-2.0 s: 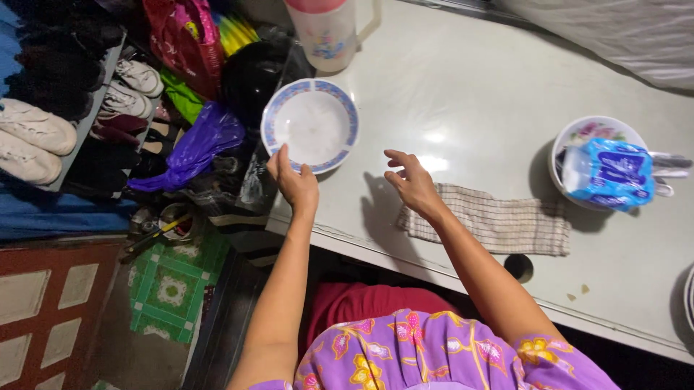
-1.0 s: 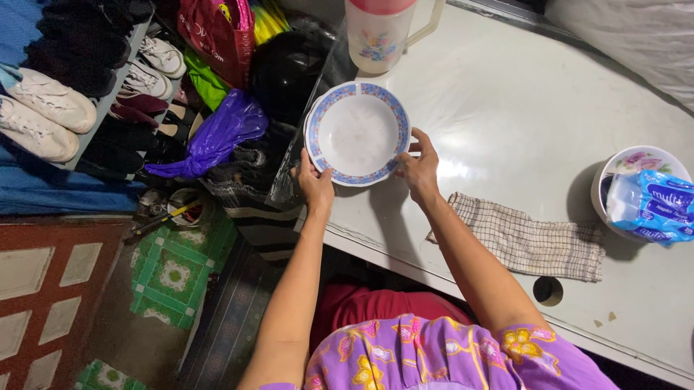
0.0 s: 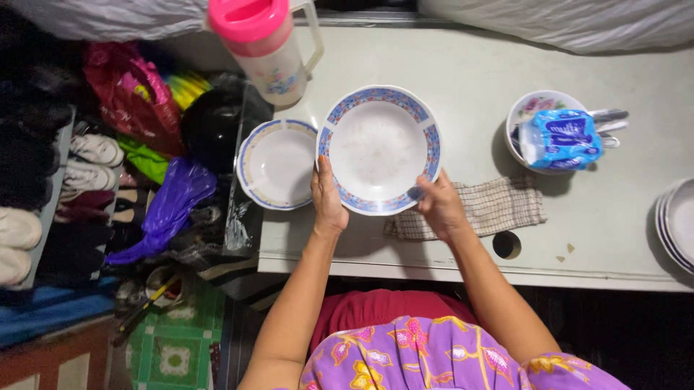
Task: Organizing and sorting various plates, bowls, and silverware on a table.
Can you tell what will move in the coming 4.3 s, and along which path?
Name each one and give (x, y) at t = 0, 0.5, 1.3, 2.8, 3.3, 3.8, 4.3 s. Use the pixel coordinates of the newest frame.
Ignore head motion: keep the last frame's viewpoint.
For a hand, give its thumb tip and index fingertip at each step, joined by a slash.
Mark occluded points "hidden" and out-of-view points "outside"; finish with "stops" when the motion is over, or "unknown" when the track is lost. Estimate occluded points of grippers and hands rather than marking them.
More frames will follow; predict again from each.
white plate with blue floral rim: (378, 151) (495, 205) (622, 197) (646, 217) outside stops
left hand: (321, 157)/(329, 145) (440, 157)/(447, 155) (580, 204)/(573, 189) (596, 224)/(590, 193) (553, 194)/(564, 170) (400, 185)/(398, 163) (272, 204)/(244, 192)
right hand: (420, 177)/(421, 162) (541, 187)/(542, 178) (639, 246)/(652, 237) (641, 262)/(675, 260) (596, 217)/(603, 197) (461, 191)/(466, 162) (342, 184)/(341, 164)

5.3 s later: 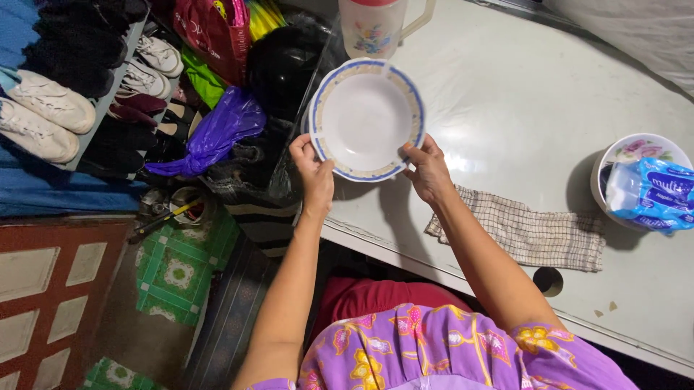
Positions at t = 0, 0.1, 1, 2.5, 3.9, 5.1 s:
white plate with blue and tan rim: (367, 119) (383, 117) (488, 164) outside outside outside
left hand: (334, 165)/(311, 136) (345, 167)/(321, 137) (433, 158)/(434, 144) outside (693, 325)/outside (410, 187)/(407, 167)
right hand: (401, 149)/(407, 133) (421, 139)/(425, 128) (566, 188)/(547, 177) outside outside (487, 204)/(487, 184)

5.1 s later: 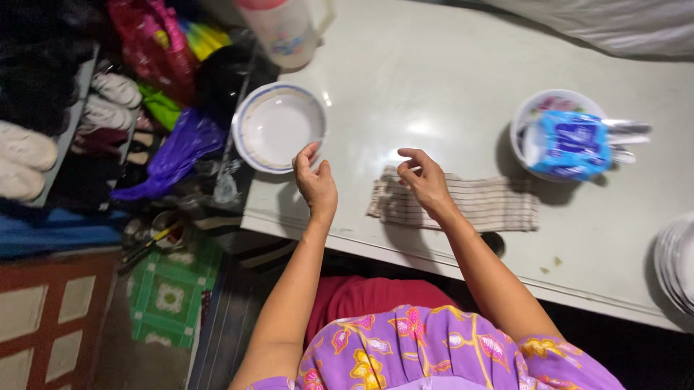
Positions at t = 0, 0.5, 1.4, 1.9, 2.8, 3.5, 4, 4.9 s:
white plate with blue and tan rim: (280, 127) (290, 119) (394, 165) (531, 183) outside outside outside outside
blue tissue pack: (568, 145) (568, 145) (568, 145) (568, 145) (568, 145) (568, 145) (568, 145) (576, 173)
left hand: (325, 163)/(317, 145) (278, 152)/(256, 150) (341, 129)/(354, 122) (451, 160)/(458, 164) (614, 251)/(621, 229) (641, 255)/(627, 229) (636, 259)/(637, 234) (532, 186)/(526, 157)
right hand: (398, 170)/(400, 152) (328, 146)/(340, 130) (447, 143)/(443, 144) (588, 204)/(576, 189) outside (669, 320)/outside (675, 318)/outside (570, 197)/(598, 182)

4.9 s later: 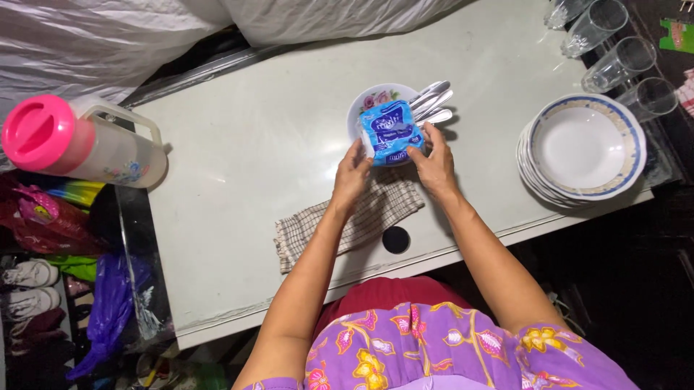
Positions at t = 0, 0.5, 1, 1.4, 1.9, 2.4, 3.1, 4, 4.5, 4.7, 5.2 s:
blue tissue pack: (390, 133) (435, 133) (569, 149) (577, 168) (559, 191) stops
white bowl with pink roses: (381, 108) (381, 108) (381, 108) (381, 108) (353, 151) (359, 156) (402, 176) (439, 219) (425, 251) stops
bunch of metal spoons: (430, 104) (430, 104) (430, 104) (430, 104) (430, 104) (372, 146) (420, 160) (445, 200) (431, 200) (429, 202) (464, 166)
rose bowl with brown spots: hidden hidden hidden hidden hidden hidden (356, 154) (356, 154) (363, 158) (357, 166) (376, 164)
left hand: (371, 162)/(358, 139) (410, 168)/(399, 132) (515, 188)/(519, 148) (516, 191)/(525, 158) (327, 176)/(316, 155) (331, 185)/(319, 164) (371, 203)/(358, 182) (389, 224)/(391, 216) (341, 183)/(320, 168) (329, 187)/(313, 166) (345, 190)/(329, 169)
right hand: (407, 152)/(422, 126) (449, 160)/(456, 146) (565, 181)/(577, 175) (580, 185)/(600, 167) (414, 170)/(411, 158) (398, 173)/(405, 149) (450, 188)/(457, 158) (475, 215)/(479, 191) (435, 195)/(442, 162) (422, 195)/(421, 166) (420, 176)/(419, 164)

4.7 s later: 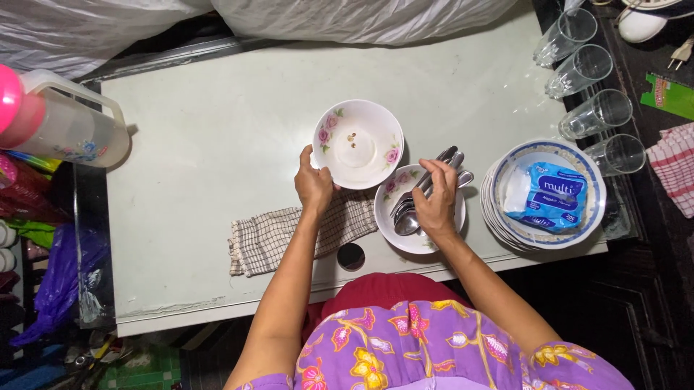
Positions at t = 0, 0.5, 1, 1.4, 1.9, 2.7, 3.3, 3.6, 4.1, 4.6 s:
rose bowl with brown spots: (358, 144) (380, 140) (388, 174) (395, 177) (389, 158) (391, 165) (446, 123) (484, 90) (505, 94) (506, 93)
left hand: (324, 171)/(311, 147) (341, 174)/(327, 151) (327, 165)/(346, 150) (327, 161)/(350, 151) (329, 163)/(339, 140) (328, 156)/(338, 141) (383, 139)/(381, 120) (425, 125)/(414, 98) (467, 115)/(449, 99) (468, 116)/(449, 92)
right hand: (416, 190)/(419, 161) (417, 170)/(417, 159) (442, 164)/(435, 158) (459, 160)/(436, 149) (464, 156)/(437, 141) (454, 161)/(440, 150) (474, 155)/(481, 140) (514, 123)/(537, 102) (526, 126)/(547, 106) (528, 129)/(551, 109)

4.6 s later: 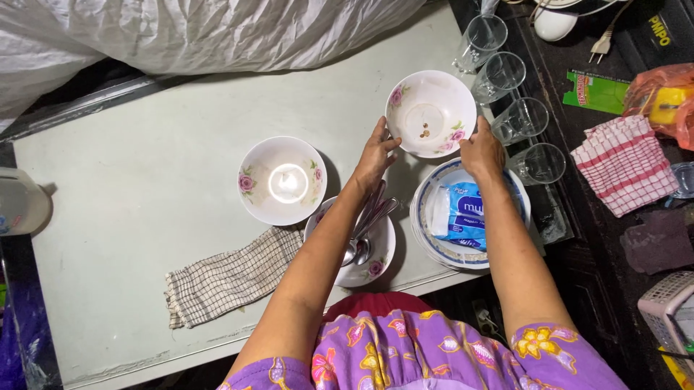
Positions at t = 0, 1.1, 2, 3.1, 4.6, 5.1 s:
rose bowl with brown spots: (430, 114) (446, 101) (446, 101) hidden hidden hidden
white bowl with pink roses: (282, 180) (284, 173) (401, 105) (436, 109) stops
white bowl with faded flowers: hidden hidden (290, 172) (290, 172) (329, 219) (343, 210)
left hand: (400, 139)/(381, 117) (264, 200)/(248, 179) (366, 143)/(349, 121) (363, 140)/(347, 120) (279, 183)/(294, 168) (289, 179)/(307, 168)
right hand: (461, 141)/(478, 120) (338, 173)/(345, 148) (446, 137)/(458, 106) (444, 139)/(459, 115) (350, 174)/(348, 151) (371, 163)/(368, 143)

